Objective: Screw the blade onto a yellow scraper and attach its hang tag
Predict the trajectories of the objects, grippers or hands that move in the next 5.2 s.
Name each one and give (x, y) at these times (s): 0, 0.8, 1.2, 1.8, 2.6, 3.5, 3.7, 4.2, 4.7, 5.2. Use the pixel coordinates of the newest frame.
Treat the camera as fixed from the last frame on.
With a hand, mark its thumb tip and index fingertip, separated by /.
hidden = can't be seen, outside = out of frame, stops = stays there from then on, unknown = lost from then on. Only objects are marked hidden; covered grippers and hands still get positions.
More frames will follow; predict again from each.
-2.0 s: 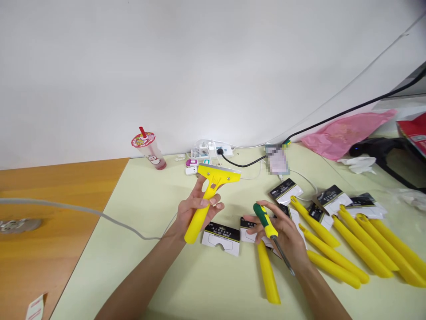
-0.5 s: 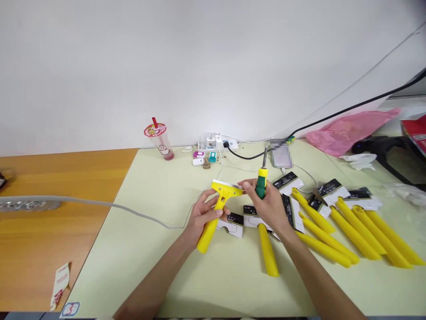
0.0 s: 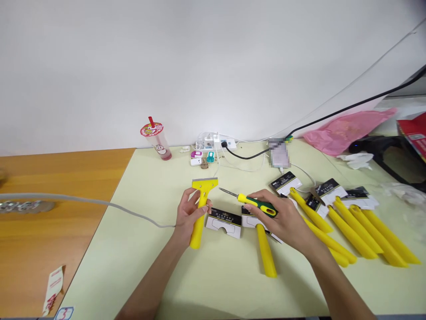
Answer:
yellow scraper: (202, 204) (204, 207) (205, 208) (205, 207) (205, 208) (197, 155) (215, 150) (172, 134) (186, 134) (197, 135)
green and yellow screwdriver: (252, 202) (248, 200) (250, 201) (244, 205) (245, 205) (226, 218) (223, 222) (229, 208) (211, 202) (222, 196)
black and white cardboard hang tag: (224, 222) (224, 222) (224, 222) (224, 222) (224, 222) (224, 222) (221, 221) (222, 197) (203, 171) (216, 166)
left hand: (210, 206)/(199, 191) (212, 210)/(203, 196) (212, 211)/(205, 197) (213, 209)/(204, 194) (213, 212)/(207, 196) (209, 169)/(190, 131) (231, 166)/(213, 124) (185, 129)/(171, 110) unknown
right hand: (248, 207)/(248, 202) (246, 205)/(244, 202) (247, 199)/(246, 203) (242, 211)/(237, 200) (241, 209)/(241, 204) (235, 224)/(235, 221) (227, 232)/(231, 223) (241, 208)/(237, 206) (242, 184)/(227, 191) (256, 183)/(240, 190)

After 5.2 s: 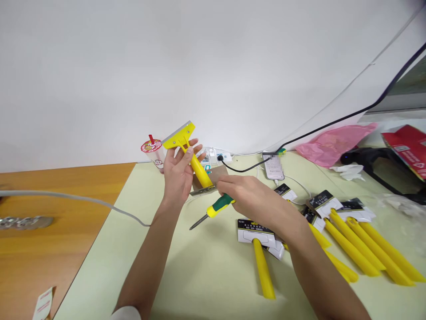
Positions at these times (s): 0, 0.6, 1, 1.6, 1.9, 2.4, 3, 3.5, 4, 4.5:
yellow scraper: (190, 153) (190, 157) (194, 158) (202, 164) (196, 158) (197, 159) (201, 157) (200, 168) (205, 167) (207, 153)
green and yellow screwdriver: (214, 210) (217, 203) (221, 198) (208, 194) (215, 179) (217, 177) (224, 171) (225, 163) (238, 161) (245, 169)
black and white cardboard hang tag: (209, 180) (207, 181) (208, 182) (208, 162) (204, 153) (202, 161) (197, 148) (190, 143) (204, 146) hidden
left hand: (195, 147)/(188, 140) (197, 148)/(189, 147) (202, 150)/(200, 145) (204, 159)/(204, 160) (200, 155)/(198, 153) (199, 155)/(192, 147) (186, 177)/(175, 121) (193, 149)/(180, 133) (197, 149)/(187, 136) unknown
right hand: (246, 196)/(230, 203) (249, 192)/(230, 195) (247, 187)/(228, 191) (235, 177)/(221, 187) (216, 174)/(222, 175) (197, 189)/(207, 185) (201, 184)/(217, 184) (206, 178)/(217, 179) (208, 179)/(225, 178) (208, 171)/(230, 177)

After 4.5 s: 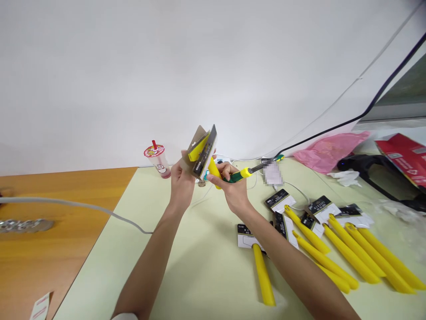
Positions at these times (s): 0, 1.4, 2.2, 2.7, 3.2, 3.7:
yellow scraper: (208, 158) (205, 171) (247, 219) (248, 229) (238, 243) (226, 245)
green and yellow screwdriver: (244, 173) (242, 176) (266, 273) (264, 280) (256, 294) outside
black and white cardboard hang tag: hidden (197, 147) (233, 207) (244, 227) (233, 242) (217, 221)
right hand: (209, 175)/(230, 181) (209, 183)/(227, 185) (253, 234)/(262, 251) (248, 243)/(256, 261) (233, 251)/(243, 272) (275, 282)/(294, 309)

